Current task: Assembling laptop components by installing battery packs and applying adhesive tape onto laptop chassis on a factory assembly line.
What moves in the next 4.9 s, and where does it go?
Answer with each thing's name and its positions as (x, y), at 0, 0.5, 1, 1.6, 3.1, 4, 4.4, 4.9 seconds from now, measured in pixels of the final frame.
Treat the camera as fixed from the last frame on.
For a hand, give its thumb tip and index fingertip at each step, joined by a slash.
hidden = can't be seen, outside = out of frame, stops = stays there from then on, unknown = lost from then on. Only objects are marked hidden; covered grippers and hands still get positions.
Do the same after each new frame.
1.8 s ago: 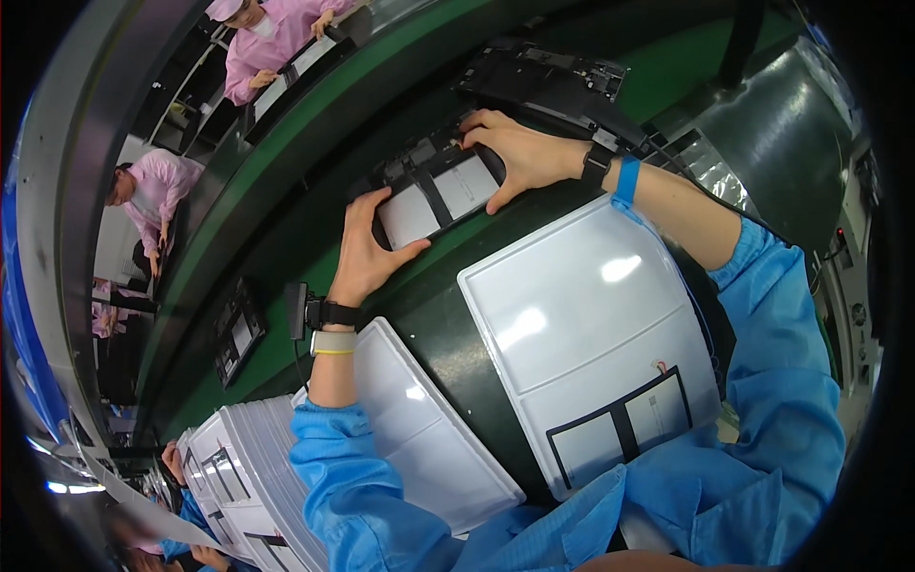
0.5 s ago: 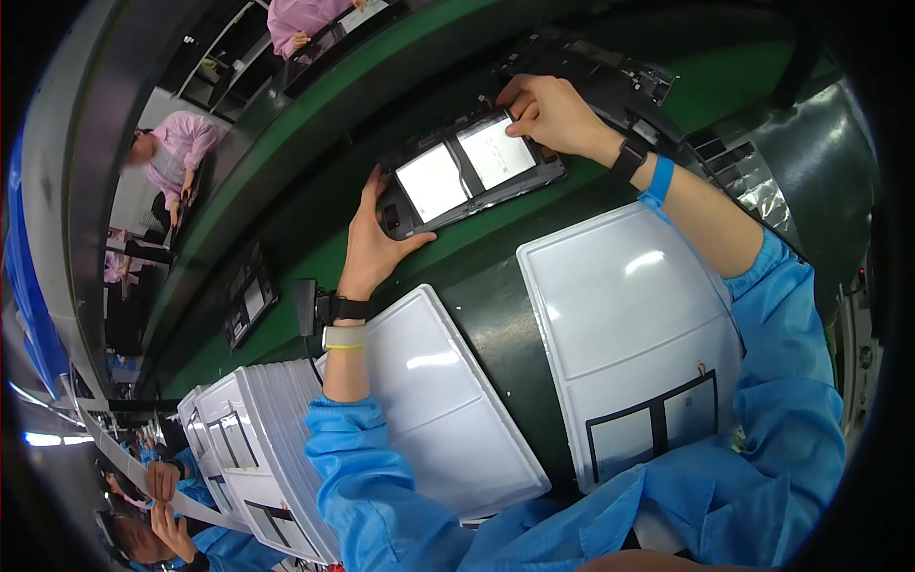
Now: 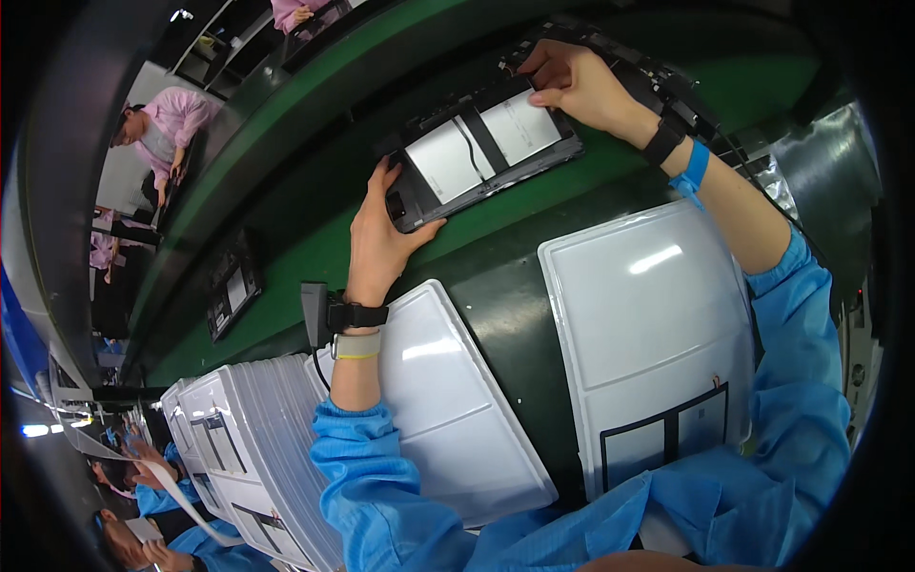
silver battery pack with black stripe: (482, 142) (461, 158) (453, 167) (446, 183) (427, 255) stops
black laptop chassis: (482, 146) (467, 159) (447, 163) (355, 193) stops
empty white plastic tray: (446, 412) (446, 412) (446, 412) (446, 412) (443, 407) (434, 404) (458, 423) (293, 534)
white plastic battery tray: hidden hidden hidden hidden hidden (492, 435) (503, 441) (447, 409)
left hand: (437, 221)/(384, 154) (433, 228)/(371, 147) (418, 234)/(408, 153) (437, 226)/(406, 170) (403, 411)/(396, 404) (400, 415)/(402, 409) (478, 396)/(461, 401) outside/(206, 571)
right hand: (534, 100)/(527, 75) (508, 119)/(503, 90) (517, 172)/(493, 101) (483, 216)/(447, 157) (504, 381)/(516, 366) (483, 383)/(493, 389) (487, 392)/(499, 401) (509, 378)/(520, 373)

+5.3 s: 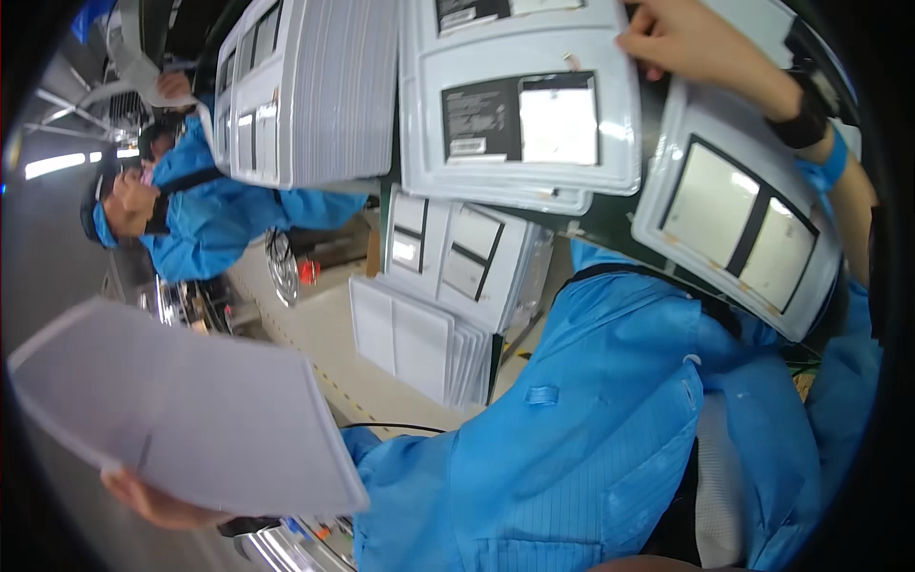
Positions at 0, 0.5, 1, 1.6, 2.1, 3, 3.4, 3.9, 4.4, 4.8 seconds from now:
empty white plastic tray: (186, 415) (390, 338) (422, 262) (422, 262) (435, 221) (425, 336) (425, 336) hidden hidden hidden
white plastic battery tray: (518, 57) (519, 75) (543, 54) (544, 33) stops
black and silver labelled battery pack: (508, 9) (508, 9) (508, 9) (508, 9) (508, 9) (508, 9) (508, 9) (508, 9) (508, 9) outside
left hand: (114, 458)/(117, 450) (367, 300)/(365, 312) (369, 188)/(368, 210) (410, 238)/(377, 241) (408, 224)/(399, 225) (397, 359)/(393, 355) (316, 252)/(306, 238) (470, 58)/(459, 17) (530, 19)/outside (562, 4)/outside
right hand: (631, 42)/(645, 45) (621, 50)/(630, 28) (640, 58)/(649, 21) outside outside unknown

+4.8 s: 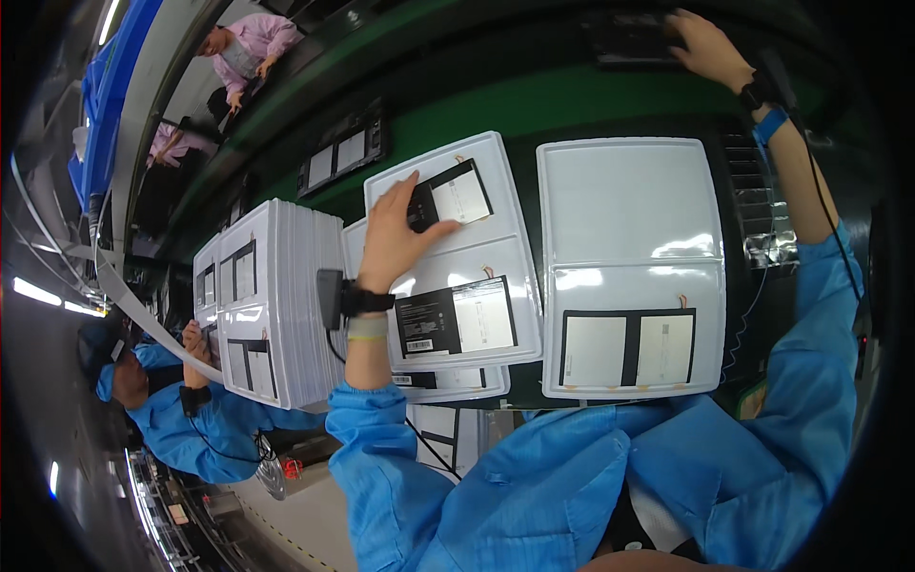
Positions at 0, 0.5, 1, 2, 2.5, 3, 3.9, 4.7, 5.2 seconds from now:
black laptop chassis: (636, 39) (685, 18) (685, 18) (685, 18) (685, 18) (685, 18) (685, 18) (571, 46) (572, 48)
black and silver labelled battery pack: (446, 199) (479, 124) (595, 76) (561, 55) (544, 48) (631, 61) (718, 173) (720, 98) (594, 28)
tan adhesive backing strips: hidden hidden (637, 48) (591, 88) (596, 101) (686, 146) hidden hidden hidden
left hand: (450, 229)/(414, 176) (492, 124)/(457, 95) (594, 67)/(581, 57) (579, 45)/(560, 46) (532, 20)/(527, 31) (685, 112)/(623, 33) (686, 218)/(713, 105) (567, 59)/(546, 56) (555, 41)/(549, 46)
right hand: (682, 42)/(674, 24) (587, 120)/(581, 100) (658, 62)/(655, 60) (602, 101)/(604, 92) (611, 107)/(610, 99) (679, 175)/(679, 161) (833, 239)/(831, 213) (755, 79)/(754, 81) outside

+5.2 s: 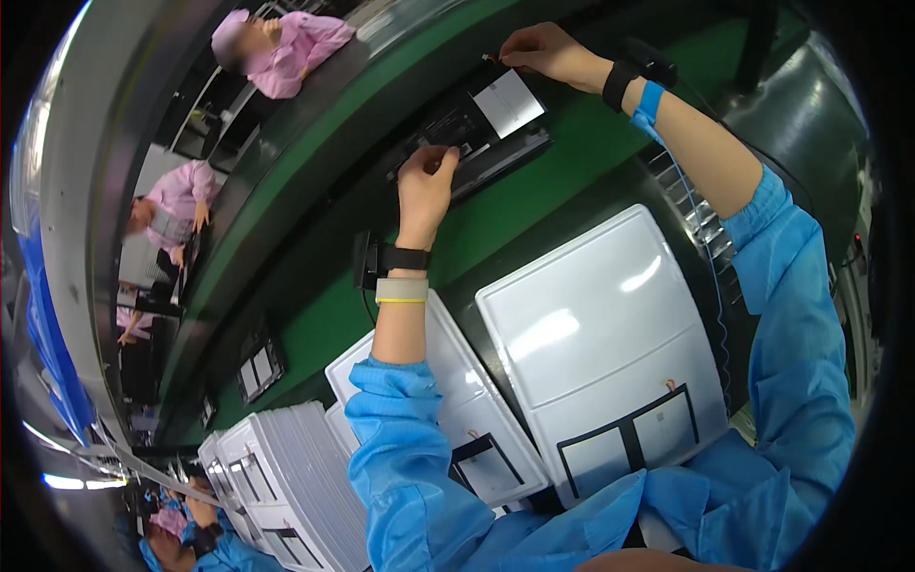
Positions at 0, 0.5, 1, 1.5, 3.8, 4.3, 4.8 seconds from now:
black laptop chassis: (469, 147) (452, 170) (442, 175) (366, 246) stops
black and silver labelled battery pack: (483, 119) (456, 171) (447, 181) (431, 191) (367, 265) stops
black and silver labelled battery pack: (479, 468) (479, 468) (479, 468) (479, 468) hidden (458, 491) (457, 481)
left hand: (449, 150)/(444, 154) (430, 228)/(383, 171) (431, 227)/(400, 169) (444, 226)/(404, 182) (457, 458)/(420, 431) (477, 494)/(440, 463) (474, 481)/(432, 456)
right hand: (503, 61)/(500, 58) (481, 118)/(481, 113) (491, 190)/(473, 128) (469, 201)/(448, 150) unknown

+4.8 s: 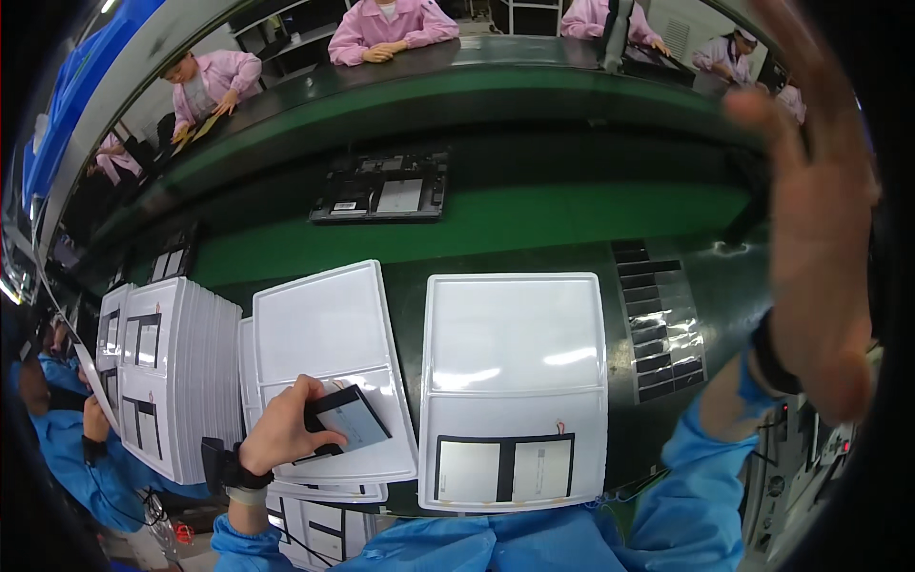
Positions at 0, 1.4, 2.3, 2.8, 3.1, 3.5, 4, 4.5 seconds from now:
black and silver labelled battery pack: (336, 426) (451, 249) (465, 252) (470, 256) (463, 260) (446, 233) (419, 234) (446, 240)
tan adhesive backing strips: hidden hidden hidden hidden (482, 242) (467, 240) (478, 244) (467, 265)
left hand: (346, 444)/(319, 402) (438, 219)/(444, 205) (468, 245)/(464, 193) (485, 232)/(467, 199) (463, 222)/(464, 199) (440, 203)/(442, 186) (384, 193)/(431, 170) (417, 213)/(453, 177)

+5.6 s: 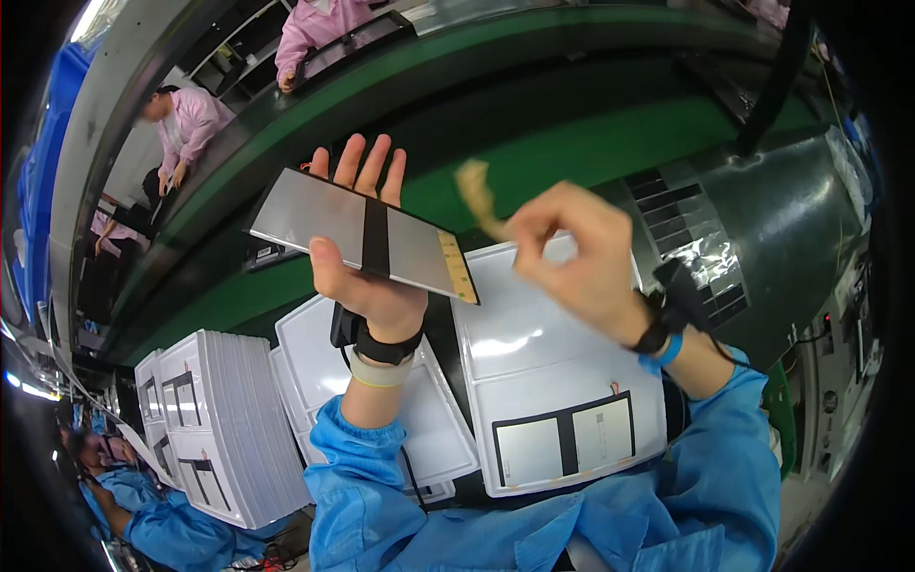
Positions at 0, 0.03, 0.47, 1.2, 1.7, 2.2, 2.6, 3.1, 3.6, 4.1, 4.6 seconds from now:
black and silver labelled battery pack: (372, 236) (374, 235) (397, 242) (471, 256) (502, 268) (515, 280) (515, 280) (515, 279) (554, 213) (611, 123) (499, 146)
black laptop chassis: (722, 86) (722, 86) (722, 86) (722, 86) (722, 86) (721, 89) (693, 72) (508, 150) (478, 155) (479, 157) (481, 169)
tan adhesive backing strips: (479, 197) (445, 225) (473, 263) hidden hidden hidden hidden hidden hidden hidden hidden
left hand: (298, 237)/(333, 143) (300, 237)/(331, 145) (329, 243)/(354, 147) (419, 215)/(484, 163) (467, 207)/(549, 223) (494, 221)/(559, 236) (495, 225)/(553, 239) (496, 218)/(554, 233) (574, 254)/(537, 155) (485, 151)/(466, 164) (475, 167)/(468, 165)
right hand: (532, 213)/(536, 200) (519, 238)/(523, 223) (507, 284)/(510, 275) (777, 415)/(778, 417) (705, 95)/(701, 93) (747, 104)/(749, 108) (728, 99)/(729, 86) (553, 108)/(551, 110) (562, 130)/(565, 138) (659, 72)/(657, 71) (539, 97)/(534, 97)

